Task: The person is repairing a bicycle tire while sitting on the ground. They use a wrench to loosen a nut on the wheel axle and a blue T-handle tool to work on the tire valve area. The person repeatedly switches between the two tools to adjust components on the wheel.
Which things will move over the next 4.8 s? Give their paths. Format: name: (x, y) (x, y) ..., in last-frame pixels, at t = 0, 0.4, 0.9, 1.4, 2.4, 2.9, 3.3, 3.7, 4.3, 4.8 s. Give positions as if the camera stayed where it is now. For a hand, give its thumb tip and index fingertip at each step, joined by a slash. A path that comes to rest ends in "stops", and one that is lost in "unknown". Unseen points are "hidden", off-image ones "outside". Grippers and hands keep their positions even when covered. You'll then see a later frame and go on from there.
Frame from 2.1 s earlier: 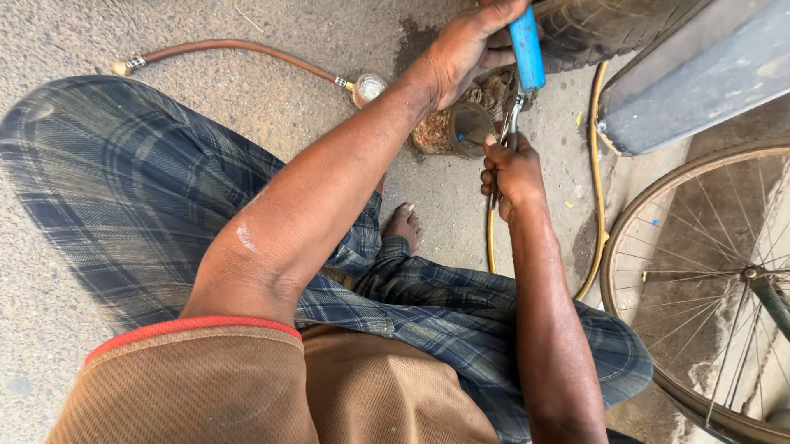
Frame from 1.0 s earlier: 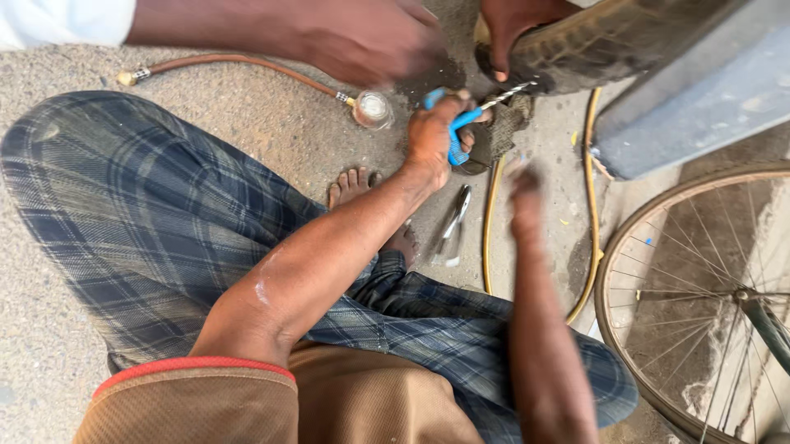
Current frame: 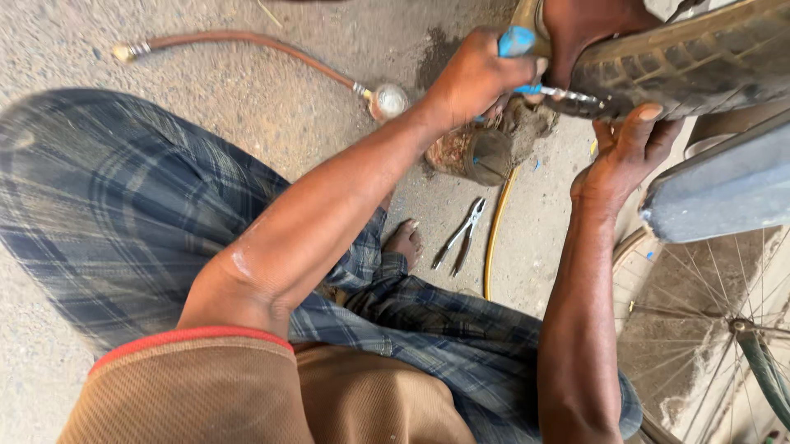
blue T-handle tire reamer: (528, 86) (540, 62) (526, 97) (535, 161) (575, 40) (581, 22) (553, 110) (404, 123) (408, 130) (336, 117)
metal pliers: (464, 232) (464, 232) (464, 232) (464, 232) (464, 232) (464, 232) (465, 223) (464, 227) (555, 212) (521, 219)
left hand: (539, 67)/(528, 79) (556, 37)/(540, 39) (537, 90)/(526, 77) (529, 183)/(551, 156) (586, 41)/(577, 40) (584, 32)/(579, 33) (552, 109)/(557, 109) (432, 134)/(429, 127) (405, 148)/(401, 130) (544, 172)/(555, 103)
right hand: (652, 111)/(675, 90) (649, 111)/(670, 92) (651, 109)/(679, 90) (642, 113)/(661, 94) (631, 105)/(652, 91) (612, 131)/(610, 130) (426, 228)/(457, 228) (448, 231)/(466, 234) (556, 238)/(553, 214) (528, 260)/(536, 224)

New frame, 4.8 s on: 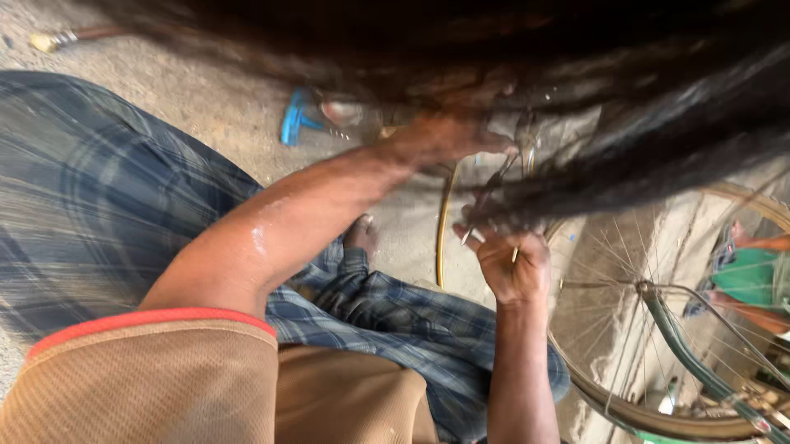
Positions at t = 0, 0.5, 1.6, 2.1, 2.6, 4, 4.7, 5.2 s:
blue T-handle tire reamer: (306, 122) (306, 122) (306, 122) (306, 122) (399, 141) (431, 165) (433, 149) (463, 71)
metal pliers: (509, 183) (521, 156) (512, 191) (439, 190) (419, 180) stops
black smartphone: hidden hidden hidden hidden hidden (497, 138) (466, 110) (466, 110)
left hand: (509, 154)/(510, 94) (524, 145)/(524, 62) (382, 85)/(376, 85) (308, 120)/(296, 93) (345, 126)/(339, 95) (372, 183)/(401, 158) (392, 175)/(414, 153) (449, 95)/(444, 79)
right hand: (507, 232)/(510, 200) (512, 220)/(517, 179) (509, 206)/(502, 201) (470, 199)/(449, 193) outside/(495, 440) (480, 146)/(477, 131) (498, 113)/(507, 99) (548, 99)/(556, 72)

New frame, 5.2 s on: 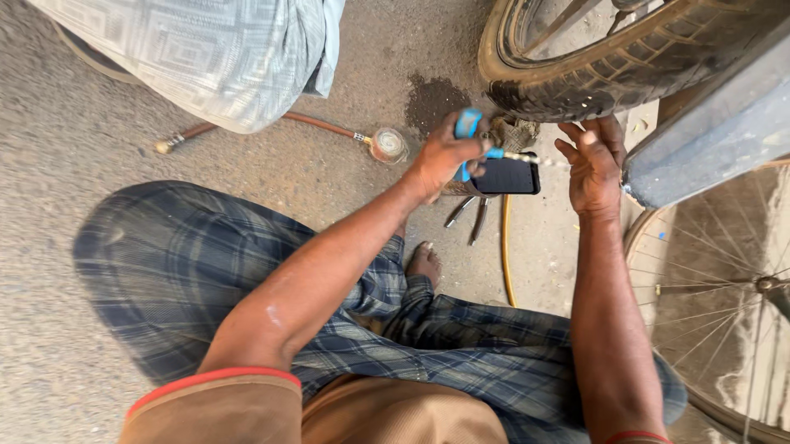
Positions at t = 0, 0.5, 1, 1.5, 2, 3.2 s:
blue T-handle tire reamer: (489, 150) (501, 130) (519, 150) (542, 165) (534, 70) (602, 199)
left hand: (488, 148)/(483, 130) (499, 121)/(493, 121) (529, 171)/(522, 142) (541, 192)/(543, 164) (537, 68)/(541, 62) (574, 150)/(562, 74)
right hand: (592, 137)/(599, 106) (587, 117)/(601, 100) (587, 117)/(605, 99) (590, 122)/(593, 108) (589, 117)/(590, 108) (583, 202)/(597, 176)

